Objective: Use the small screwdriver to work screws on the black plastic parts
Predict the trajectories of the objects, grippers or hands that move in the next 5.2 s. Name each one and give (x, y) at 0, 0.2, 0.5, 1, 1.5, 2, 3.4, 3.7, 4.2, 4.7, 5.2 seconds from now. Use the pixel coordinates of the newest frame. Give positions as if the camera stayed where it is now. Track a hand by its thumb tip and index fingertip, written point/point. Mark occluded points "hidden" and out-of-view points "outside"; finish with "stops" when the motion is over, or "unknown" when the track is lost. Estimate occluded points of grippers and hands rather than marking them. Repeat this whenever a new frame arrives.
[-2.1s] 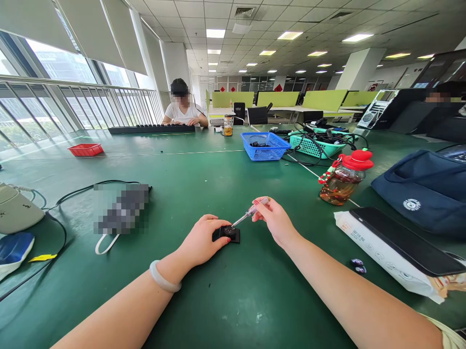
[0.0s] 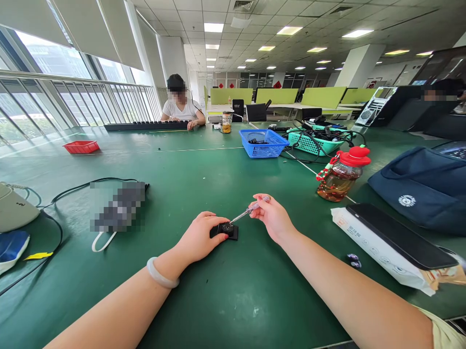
right hand: (254, 196)/(256, 198) (260, 193)/(262, 195) (261, 193)/(261, 195) (254, 195)/(255, 198) (254, 200)/(256, 200) (254, 202)/(257, 201) (256, 197)/(256, 197) (246, 208)/(246, 207) (253, 208)/(252, 209) (248, 205)/(251, 202) (250, 214)/(246, 205)

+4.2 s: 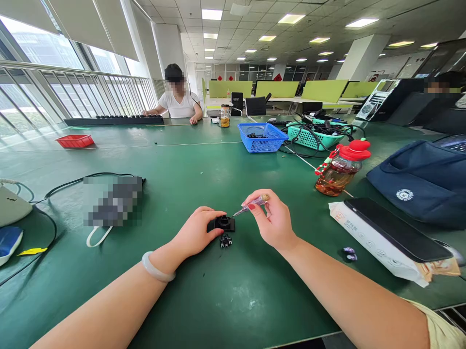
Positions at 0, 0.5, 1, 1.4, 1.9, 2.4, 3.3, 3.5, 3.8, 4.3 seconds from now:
small clear-handled screwdriver: (250, 206) (245, 205) (246, 211) (245, 211) (243, 211) (234, 221) (241, 207) (240, 210) (255, 195) (253, 199)
thin black plastic frame: hidden hidden hidden hidden hidden hidden (226, 216) (227, 215) (202, 206) (187, 226)
left hand: (221, 229)/(227, 216) (221, 229)/(226, 214) (222, 230)/(226, 214) (222, 230)/(227, 215) (222, 230)/(227, 215) (224, 229)/(229, 219) (225, 225)/(229, 211) (219, 221)/(229, 208) (198, 212)/(203, 196) (229, 235)/(228, 210)
right hand: (249, 202)/(247, 203) (243, 200)/(247, 196) (246, 208)/(241, 199) (240, 211)/(240, 200) (237, 212)/(237, 209) (228, 223)/(230, 221) (235, 209)/(236, 209) (238, 206)/(240, 206) (261, 185)/(262, 187) (253, 188)/(256, 191)

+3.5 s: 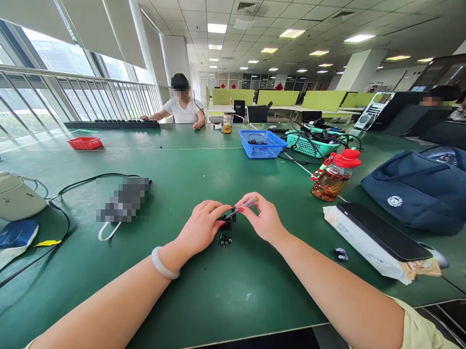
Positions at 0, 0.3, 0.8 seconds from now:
small clear-handled screwdriver: (240, 208) (255, 196) (252, 200)
thin black plastic frame: (229, 214) (206, 206) (192, 223)
left hand: (221, 219)/(231, 208) (202, 210)/(206, 196) (230, 232)/(230, 210)
right hand: (239, 205)/(240, 205) (260, 187)/(261, 189) (252, 190)/(255, 193)

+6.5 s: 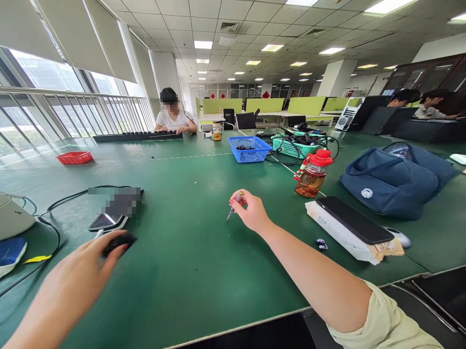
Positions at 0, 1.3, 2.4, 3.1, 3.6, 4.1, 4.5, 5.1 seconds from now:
black plastic housing: (120, 242) (219, 224) stops
left hand: (135, 239)/(137, 230) (221, 226)/(222, 220) stops
right hand: (231, 201)/(232, 204) (227, 203)/(230, 208) (232, 194)/(237, 195) (234, 193)/(238, 191) (236, 190)/(241, 192) (234, 193)/(238, 192) (234, 192)/(239, 196) (235, 195)/(240, 197)

